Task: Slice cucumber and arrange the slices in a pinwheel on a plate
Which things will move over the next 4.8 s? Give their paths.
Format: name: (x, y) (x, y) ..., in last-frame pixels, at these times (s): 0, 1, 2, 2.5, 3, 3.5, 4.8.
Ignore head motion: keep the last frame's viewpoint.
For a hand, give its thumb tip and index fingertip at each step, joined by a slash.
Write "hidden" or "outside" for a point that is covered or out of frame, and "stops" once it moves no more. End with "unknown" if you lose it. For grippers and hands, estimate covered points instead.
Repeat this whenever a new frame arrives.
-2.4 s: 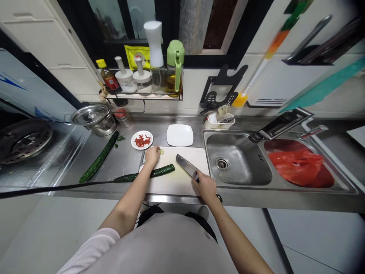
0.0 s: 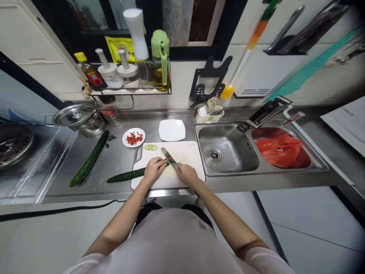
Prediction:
kitchen knife with black handle: (173, 163) (172, 164) (172, 165) (173, 166) (171, 164) (172, 167) (175, 171)
right hand: (178, 168)/(178, 168) (178, 171)/(177, 171) (177, 171)/(176, 171) (179, 172)/(177, 172) (176, 170)/(174, 170) (177, 173)/(176, 173) (181, 178)/(179, 178)

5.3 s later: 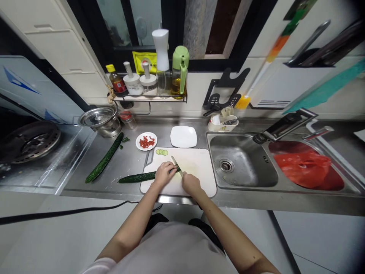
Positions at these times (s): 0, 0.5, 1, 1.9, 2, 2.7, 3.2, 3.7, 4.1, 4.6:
kitchen knife with black handle: (181, 172) (182, 174) (187, 179) (195, 178) (195, 178) (201, 173) (201, 172) (200, 172) (199, 171) (196, 170)
thin cucumber slice: hidden hidden hidden (184, 167) (183, 168) (172, 158) (169, 153) stops
left hand: (176, 169)/(177, 168) (175, 169)/(177, 167) (176, 169)/(177, 167) (181, 173)/(183, 168) (181, 173)/(183, 171) (171, 158)/(170, 158) (166, 152)/(165, 153) (168, 152)/(166, 151) (163, 154)/(163, 153) (168, 165)/(169, 165)
right hand: (186, 178)/(184, 177) (187, 181)/(185, 180) (191, 184)/(190, 184) (196, 184)/(195, 172) (196, 184)/(196, 172) (205, 183)/(206, 173) (204, 180)/(206, 173) (205, 180)/(205, 173) (203, 179)/(205, 172) (200, 177)/(201, 174)

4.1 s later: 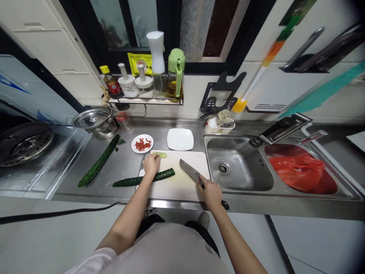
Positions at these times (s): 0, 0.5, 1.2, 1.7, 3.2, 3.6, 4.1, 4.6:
kitchen knife with black handle: (195, 175) (192, 173) (180, 173) (178, 173) (178, 177) stops
left hand: (159, 157)/(159, 156) (164, 169)/(164, 168) (171, 174)/(173, 171) stops
right hand: (199, 183)/(201, 176) (196, 181)/(197, 177) (185, 179)/(184, 179) (182, 180)/(182, 180) (184, 185)/(182, 185) stops

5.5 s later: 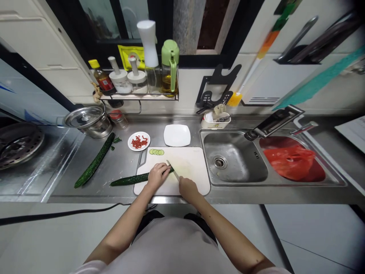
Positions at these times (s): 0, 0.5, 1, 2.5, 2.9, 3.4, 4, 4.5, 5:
kitchen knife with black handle: (177, 175) (176, 173) (178, 176) (179, 178) (181, 181) (187, 173) (189, 174) stops
left hand: (169, 169)/(171, 168) (169, 169)/(171, 168) (169, 169)/(170, 167) (169, 168)/(170, 167) (169, 168)/(170, 167) (167, 167)/(168, 162) (174, 171)/(176, 169) (175, 171)/(177, 166) (179, 168)/(178, 165)
right hand: (183, 182)/(181, 182) (181, 181)/(179, 180) (183, 184)/(181, 184) (184, 185)/(183, 185) (188, 189)/(186, 188) (194, 180)/(192, 174) (192, 181)/(192, 171) stops

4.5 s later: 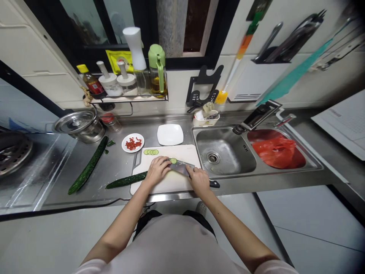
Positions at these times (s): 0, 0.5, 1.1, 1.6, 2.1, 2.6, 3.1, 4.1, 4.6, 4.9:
kitchen knife with black handle: (185, 169) (185, 172) (188, 169) (188, 168) (188, 168) (184, 164) (177, 161) (171, 168) stops
thin cucumber slice: (173, 161) (172, 164) (159, 153) stops
left hand: (170, 168)/(171, 163) (173, 165)/(173, 162) (155, 153)/(156, 151) (155, 151)/(155, 149) (155, 151)/(155, 149) (158, 165)/(159, 163) (163, 166)/(164, 165) stops
right hand: (189, 174)/(187, 165) (189, 176)/(186, 167) (195, 177)/(193, 168) (194, 176)/(193, 168) (194, 175)/(193, 168) (188, 170)/(188, 166) (183, 169)/(183, 168) (176, 174)/(176, 174) (175, 175)/(175, 174) (176, 176)/(176, 176)

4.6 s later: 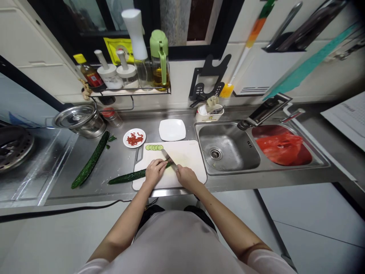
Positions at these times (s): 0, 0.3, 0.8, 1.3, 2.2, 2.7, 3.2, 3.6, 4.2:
kitchen knife with black handle: (173, 164) (174, 165) (179, 173) (176, 170) (175, 170) (174, 168) (171, 164) (175, 169) (173, 167)
right hand: (178, 171)/(178, 170) (179, 172)/(178, 172) (185, 180)/(183, 179) (183, 176)/(181, 175) (181, 176)/(179, 175) (181, 175)/(179, 175) (177, 170)/(174, 169) (182, 177)/(180, 176) (178, 173)/(176, 172)

